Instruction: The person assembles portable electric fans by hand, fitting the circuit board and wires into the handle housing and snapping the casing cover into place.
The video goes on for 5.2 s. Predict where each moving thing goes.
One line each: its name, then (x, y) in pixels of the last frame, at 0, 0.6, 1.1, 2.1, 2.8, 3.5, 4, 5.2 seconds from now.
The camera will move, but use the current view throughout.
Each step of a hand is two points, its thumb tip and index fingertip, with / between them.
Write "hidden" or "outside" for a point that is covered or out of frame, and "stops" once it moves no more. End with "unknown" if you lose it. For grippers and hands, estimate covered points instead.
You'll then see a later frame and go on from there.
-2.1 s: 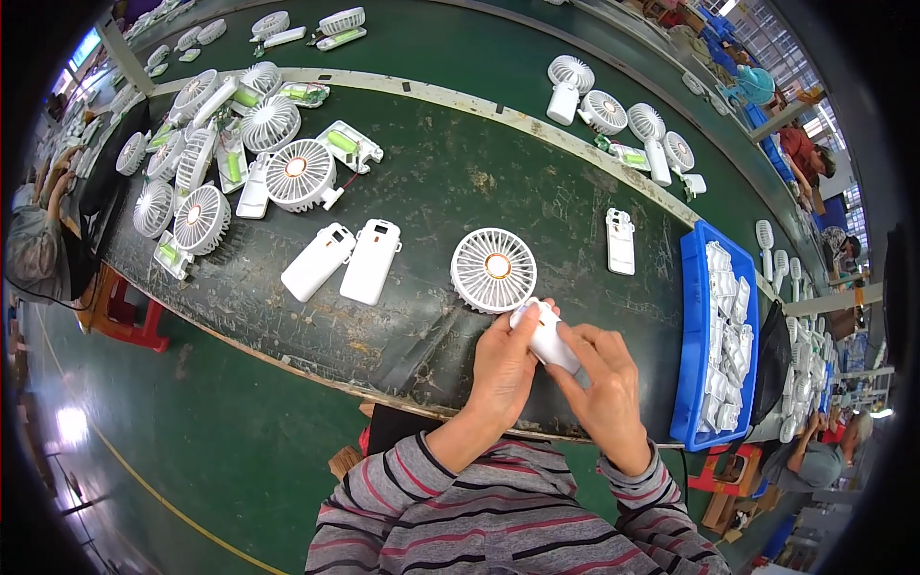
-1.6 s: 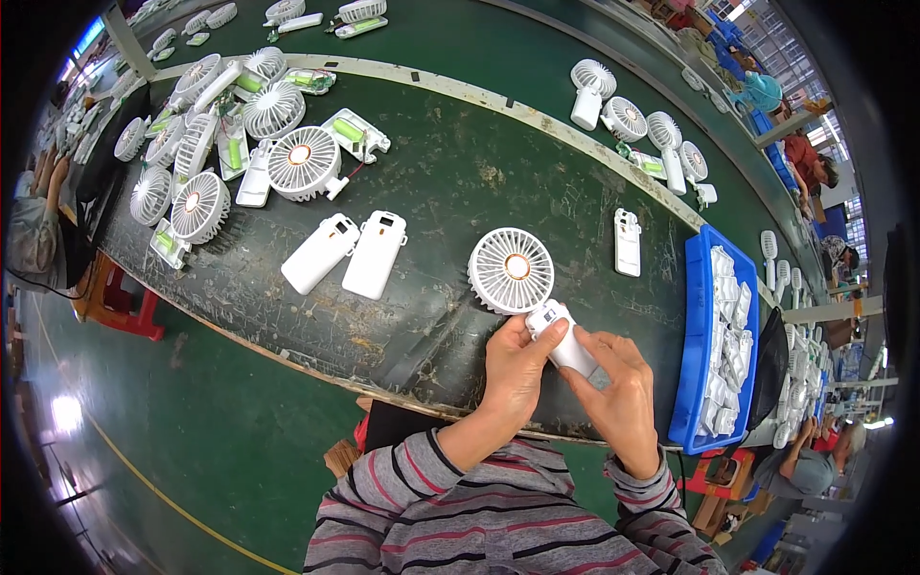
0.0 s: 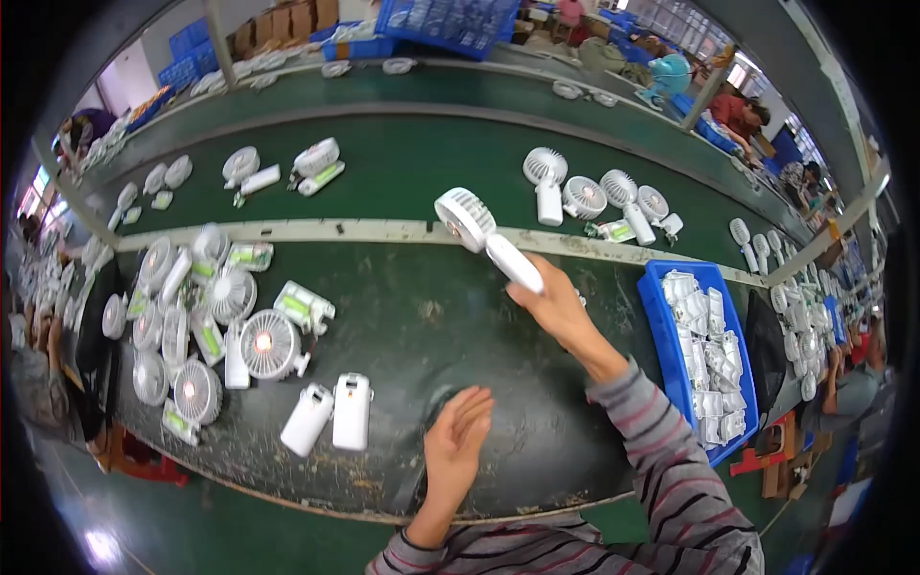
white handheld fan: (486, 236) (565, 209) stops
white fan with open handle: (591, 206) (608, 200) (544, 191) (346, 376) stops
white handheld fan: (318, 164) (318, 164) (318, 164) (393, 158) (409, 182) (498, 389) (506, 401) (501, 452)
left hand: (486, 417)/(473, 386) (489, 418)/(484, 395) (483, 415)/(481, 393) (440, 412)/(431, 382) (420, 401)/(418, 373) (388, 463)/(475, 430) (438, 461)/(444, 435) (518, 485)/(516, 463)
right hand: (511, 303)/(514, 276) (589, 205)/(614, 185) (545, 211)/(567, 153) (396, 145)/(414, 145) (420, 184)/(416, 115) (517, 332)/(502, 292) (549, 351)/(531, 329) (512, 398)/(510, 354)

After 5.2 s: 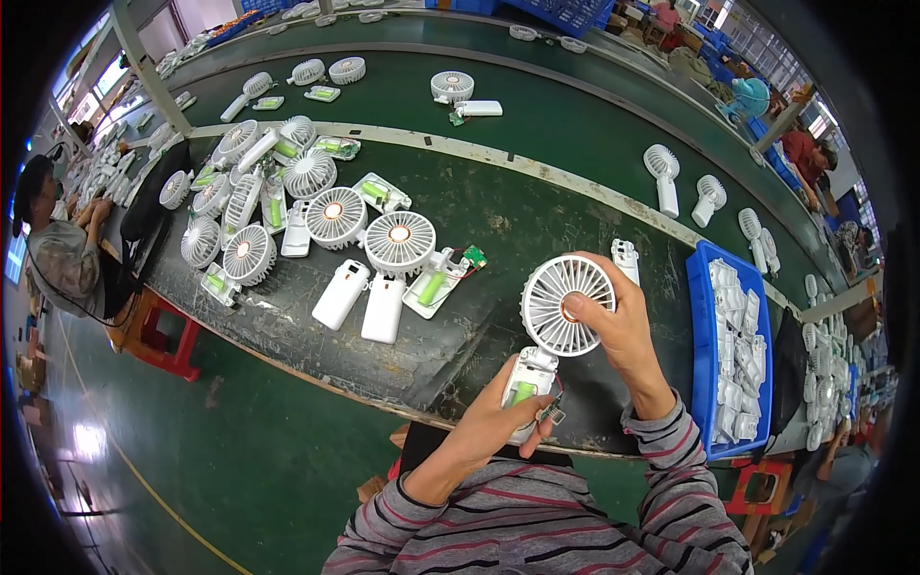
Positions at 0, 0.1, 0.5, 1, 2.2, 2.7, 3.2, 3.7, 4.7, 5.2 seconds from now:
white handheld fan: (555, 331) (558, 330) (536, 351) (526, 343) (529, 344) stops
left hand: (550, 399)/(552, 378) (553, 397)/(556, 373) (536, 369)/(549, 380) (522, 358)/(545, 370) (528, 363)/(545, 364) (524, 363)/(540, 363) (527, 365)/(544, 366) (527, 363)/(543, 365) (540, 381)/(549, 369) (539, 376)/(550, 368)
right hand: (568, 298)/(571, 264) (569, 296)/(571, 261) (546, 318)/(544, 283) (543, 377)/(542, 352) (555, 393)/(557, 377) (556, 376)/(556, 369) (557, 375)/(552, 367) (558, 374)/(552, 367) (554, 380)/(557, 374) (549, 378)/(557, 378)

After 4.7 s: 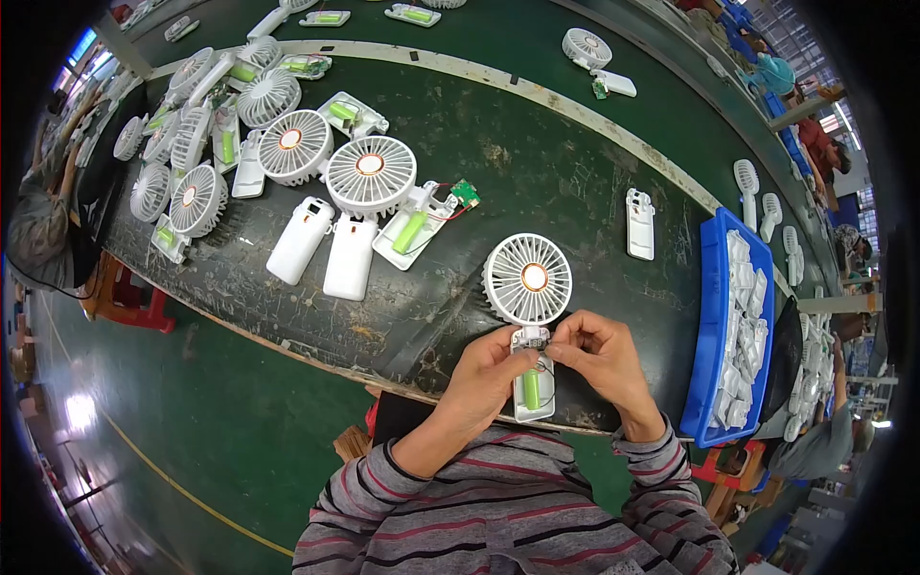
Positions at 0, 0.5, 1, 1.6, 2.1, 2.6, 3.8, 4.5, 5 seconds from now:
white handheld fan: (529, 310) (533, 308) (524, 310) (515, 309) (508, 308) (527, 307) (527, 303) (532, 295) (542, 294)
white handle cover: (640, 224) (640, 224) (640, 224) (640, 224) (640, 224) (640, 224) (635, 241) (602, 328) (571, 337)
left hand: (536, 351)/(546, 336) (535, 345)/(547, 335) (529, 327)/(543, 320) (524, 328)/(538, 315) (525, 325)/(534, 308) (533, 329)/(543, 324) (532, 314)/(550, 316) (543, 307)/(556, 300) (558, 312)/(566, 302)
right hand: (551, 349)/(555, 343) (545, 347)/(555, 347) (538, 365)/(552, 355) (546, 349)/(555, 353) (550, 341)/(561, 346) (557, 345)/(569, 344) (629, 255)/(641, 224) (596, 351)/(617, 304) (568, 360)/(582, 317)

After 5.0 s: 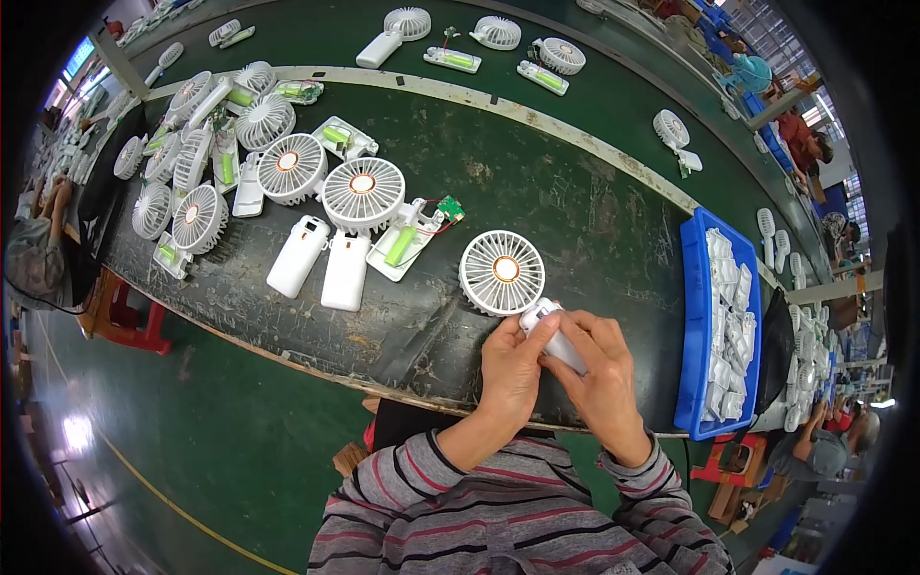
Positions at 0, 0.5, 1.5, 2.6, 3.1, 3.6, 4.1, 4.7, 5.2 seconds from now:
white handheld fan: (523, 296) (527, 301) (527, 288) (666, 102) (675, 110) stops
white handle cover: (555, 336) (556, 349) (552, 339) (667, 115) (679, 132) stops
white fan with open handle: (555, 63) (555, 63) (555, 63) (555, 63) (603, 70) (477, 33) (303, 107) stops
white fan with open handle: (483, 40) (483, 40) (483, 40) (483, 40) (483, 40) (483, 40) (483, 40) (483, 40) (585, 66)
left hand: (541, 314)/(549, 305) (554, 328)/(555, 306) (545, 335)/(543, 300) (528, 322)/(539, 303) (533, 313)/(544, 303) (534, 321)/(550, 312) (534, 323)/(550, 314) (514, 317)/(525, 310) (538, 308)/(550, 302)
right hand: (554, 359)/(564, 316) (553, 367)/(572, 340) (531, 366)/(532, 357) (660, 147)/(665, 148) (618, 104)/(617, 106) outside (334, 71)/(329, 73) (609, 100)/(605, 99) (586, 122)/(600, 113)

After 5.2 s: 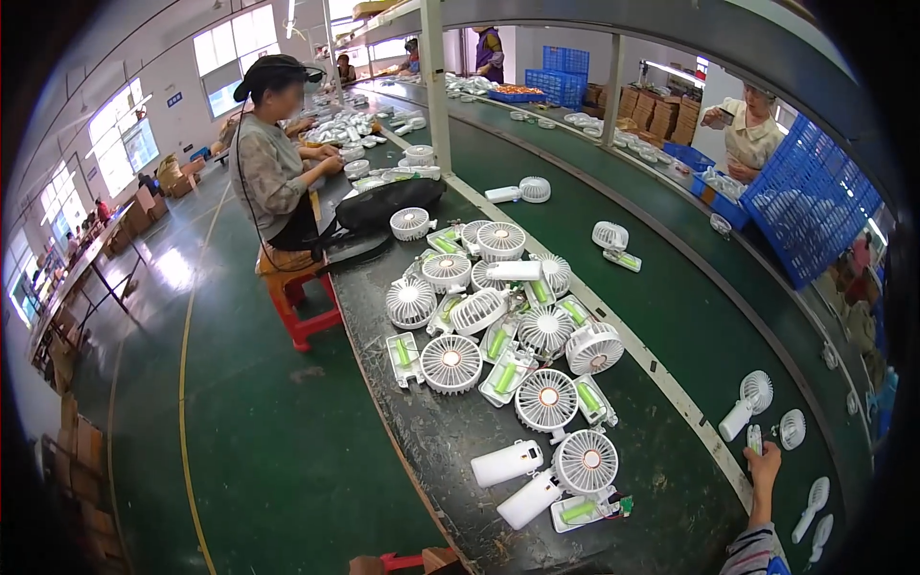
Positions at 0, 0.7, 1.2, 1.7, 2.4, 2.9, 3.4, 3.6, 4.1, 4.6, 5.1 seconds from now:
white fan with open handle: (776, 434) (767, 486) (720, 560) outside outside outside outside outside outside outside outside
left hand: outside outside outside outside outside outside outside/(603, 562) outside/(599, 573) outside outside outside
right hand: (752, 451)/(766, 444) (783, 474)/(775, 486) (736, 547)/(731, 545) outside (700, 573)/(726, 524) outside/(703, 562) outside outside outside outside outside/(655, 573)

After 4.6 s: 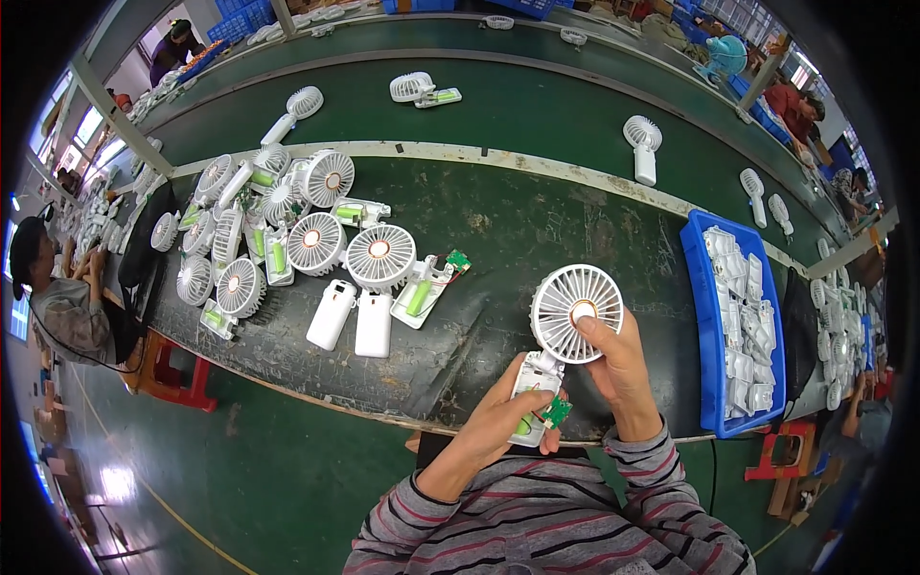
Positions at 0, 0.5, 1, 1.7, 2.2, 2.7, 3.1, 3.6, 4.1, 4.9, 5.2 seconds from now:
white fan with open handle: (562, 342) (546, 353) (539, 354) (533, 350) (536, 348) (540, 349) (543, 351) (544, 351) (544, 351) (542, 355) (541, 358)
left hand: (549, 394)/(554, 366) (543, 378)/(556, 380) (540, 371)/(553, 379) (536, 363)/(556, 364) (541, 367)/(558, 366) (533, 364)/(550, 363) (532, 363)/(551, 365) (532, 365)/(551, 366) (533, 367)/(548, 365) (548, 389)/(555, 378) (544, 389)/(553, 377)
right hand: (582, 318)/(575, 287) (552, 331)/(549, 297) (553, 332)/(555, 286) (561, 355)/(559, 342) (566, 361)/(571, 343) (562, 389)/(561, 383) (567, 376)/(566, 369) (568, 379)/(565, 374) (570, 386)/(561, 378) (558, 383)/(562, 379) (557, 388)/(561, 385)

